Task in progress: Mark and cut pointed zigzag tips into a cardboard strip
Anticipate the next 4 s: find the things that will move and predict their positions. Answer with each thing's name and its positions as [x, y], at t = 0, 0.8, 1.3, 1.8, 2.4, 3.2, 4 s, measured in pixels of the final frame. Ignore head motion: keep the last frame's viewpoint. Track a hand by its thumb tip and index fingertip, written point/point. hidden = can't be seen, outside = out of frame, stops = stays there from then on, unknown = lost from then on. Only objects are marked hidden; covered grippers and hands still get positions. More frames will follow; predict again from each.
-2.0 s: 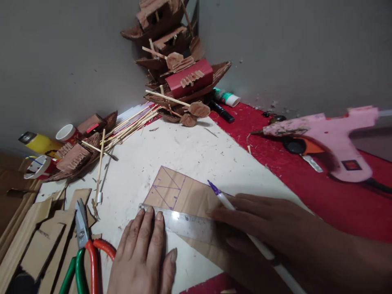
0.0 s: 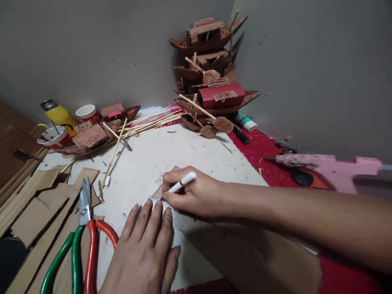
cardboard strip with purple zigzag marks: [228, 245] [228, 245] [228, 245] [228, 245] [243, 263] [265, 280] hidden
clear plastic ruler: [185, 221] [185, 222] [185, 223] [184, 235] [210, 266] outside outside
white pen with purple tip: [179, 185] [196, 190] [203, 194] [253, 179] [255, 209] [278, 198] hidden
left hand: [176, 244]/[173, 212] [177, 243]/[174, 213] [176, 244]/[174, 212] [173, 248]/[173, 223] [170, 252]/[171, 229] [147, 234]/[142, 206] [214, 258]/[198, 242]
right hand: [168, 195]/[168, 202] [185, 203]/[197, 207] [190, 206]/[201, 213] [206, 172]/[195, 180] [227, 212]/[220, 202] [246, 203]/[226, 179] unknown

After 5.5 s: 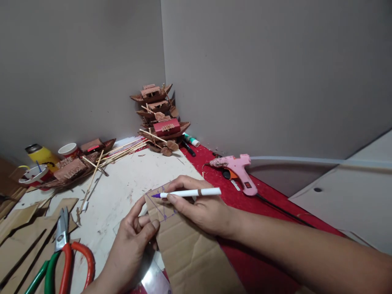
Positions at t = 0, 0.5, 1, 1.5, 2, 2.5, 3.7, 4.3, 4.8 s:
cardboard strip with purple zigzag marks: [187, 249] [182, 246] [180, 245] [182, 245] [177, 241] [192, 249] outside hidden hidden
white pen with purple tip: [187, 194] [184, 199] [183, 199] [185, 201] [212, 197] [180, 176] [163, 182] [168, 173] [168, 173]
scissors with green and orange handles: [62, 247] [62, 247] [62, 247] [62, 247] [62, 247] [62, 247] [62, 247] [62, 247] [57, 232]
left hand: [161, 218]/[153, 194] [163, 218]/[157, 196] [162, 219]/[157, 195] [163, 220]/[157, 196] [160, 217]/[156, 198] [149, 209]/[141, 194] outside unknown
right hand: [168, 196]/[165, 196] [162, 201]/[157, 200] [160, 202]/[155, 199] [161, 201]/[156, 200] [176, 190]/[169, 187] [177, 187]/[177, 182] [176, 209]/[166, 198] [103, 249]/[102, 231] outside/[41, 251]

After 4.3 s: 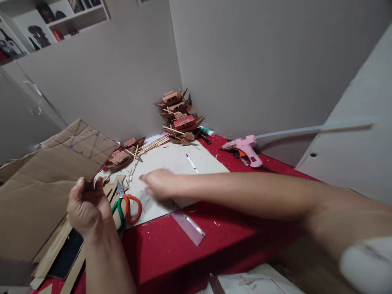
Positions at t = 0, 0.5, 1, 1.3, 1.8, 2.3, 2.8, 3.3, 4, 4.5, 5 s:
cardboard strip with purple zigzag marks: [52, 184] [68, 171] [60, 178] [72, 179] [145, 164] [140, 170] [145, 168] [151, 171] [91, 136] [93, 139] [101, 146]
scissors with green and orange handles: [122, 199] [119, 190] [131, 184] [166, 162] [191, 150] [194, 155] [194, 153] [203, 147] [188, 161] [183, 188] [186, 188]
left hand: [86, 180]/[82, 185] [87, 179]/[82, 189] [83, 176]/[80, 185] [98, 174]/[94, 179] [148, 171]/[145, 171] [162, 177]/[161, 178] [165, 180]/[163, 173] [175, 187]/[174, 193] [132, 157]/[133, 158] [135, 160]/[137, 162] [142, 160]/[144, 166]
right hand: [148, 191]/[146, 185] [110, 220]/[115, 194] [134, 187]/[135, 176] [157, 171]/[166, 176] [181, 157]/[178, 161] [180, 166]/[180, 171] [184, 165]/[184, 169] [187, 156]/[188, 161] [180, 167]/[183, 173] [178, 203]/[182, 196] [175, 199]/[182, 198]

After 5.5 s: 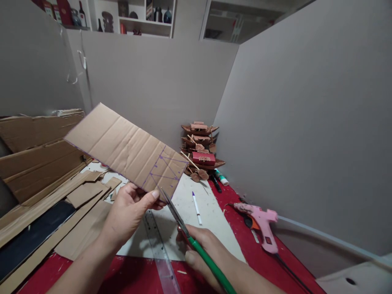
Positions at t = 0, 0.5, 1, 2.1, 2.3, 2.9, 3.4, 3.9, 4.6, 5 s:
cardboard strip with purple zigzag marks: [127, 152] [130, 155] [133, 157] [129, 156] [128, 155] [137, 158] [134, 157] [139, 161] [146, 164] [146, 162]
left hand: [164, 189]/[160, 194] [163, 190]/[159, 192] [162, 189]/[154, 188] [155, 183]/[154, 187] [157, 184]/[155, 192] [163, 188]/[163, 195] [157, 185]/[156, 193] [161, 187]/[161, 194] [167, 192]/[161, 208] [165, 192]/[162, 205]
right hand: [185, 254]/[185, 253] [184, 251]/[187, 254] [183, 251]/[191, 257] [183, 251]/[194, 260] [183, 248]/[191, 258] [185, 247]/[192, 260] [183, 250]/[189, 258] [186, 244]/[193, 258] [186, 242]/[190, 259] [186, 246]/[193, 260]

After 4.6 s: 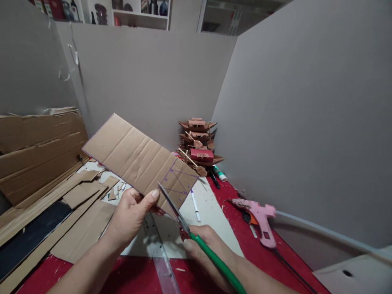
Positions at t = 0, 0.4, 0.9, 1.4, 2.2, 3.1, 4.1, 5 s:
cardboard strip with purple zigzag marks: [141, 163] [141, 161] [142, 163] [125, 157] [125, 157] [137, 151] [136, 150] [140, 152]
scissors with green and orange handles: [187, 229] [187, 231] [187, 232] [184, 232] [186, 227] [184, 222] [184, 226] [186, 226]
left hand: [163, 191]/[158, 208] [161, 192]/[159, 204] [159, 192]/[164, 196] [149, 182]/[150, 190] [133, 181]/[126, 187] [153, 191]/[151, 185] [158, 192]/[150, 183] [159, 194]/[152, 182]
right hand: [183, 241]/[188, 258] [183, 245]/[191, 259] [184, 247]/[194, 260] [183, 253]/[191, 257] [184, 243]/[195, 251] [178, 241]/[190, 241] [182, 244]/[191, 248] [187, 245]/[196, 252]

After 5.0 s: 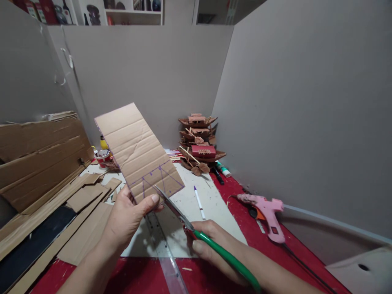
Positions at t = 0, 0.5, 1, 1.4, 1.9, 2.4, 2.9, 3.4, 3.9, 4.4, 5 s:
cardboard strip with purple zigzag marks: [138, 154] [140, 154] [142, 153] [138, 149] [140, 153] [138, 151] [144, 157] [140, 162] [143, 164] [142, 162] [144, 167]
left hand: [161, 195]/[153, 183] [161, 194]/[154, 184] [161, 194]/[155, 183] [153, 190]/[150, 181] [155, 191]/[156, 181] [154, 194]/[157, 183] [163, 201]/[165, 187] [148, 188]/[150, 184] [144, 187]/[146, 176] [143, 187]/[147, 173] [144, 186]/[144, 180]
right hand: [191, 246]/[201, 252] [190, 243]/[201, 252] [189, 245]/[204, 254] [189, 246]/[205, 254] [187, 243]/[201, 250] [192, 247]/[209, 249] [191, 246]/[206, 248] [192, 253]/[210, 252] [195, 249]/[209, 256] [193, 251]/[215, 262] [194, 247]/[203, 259]

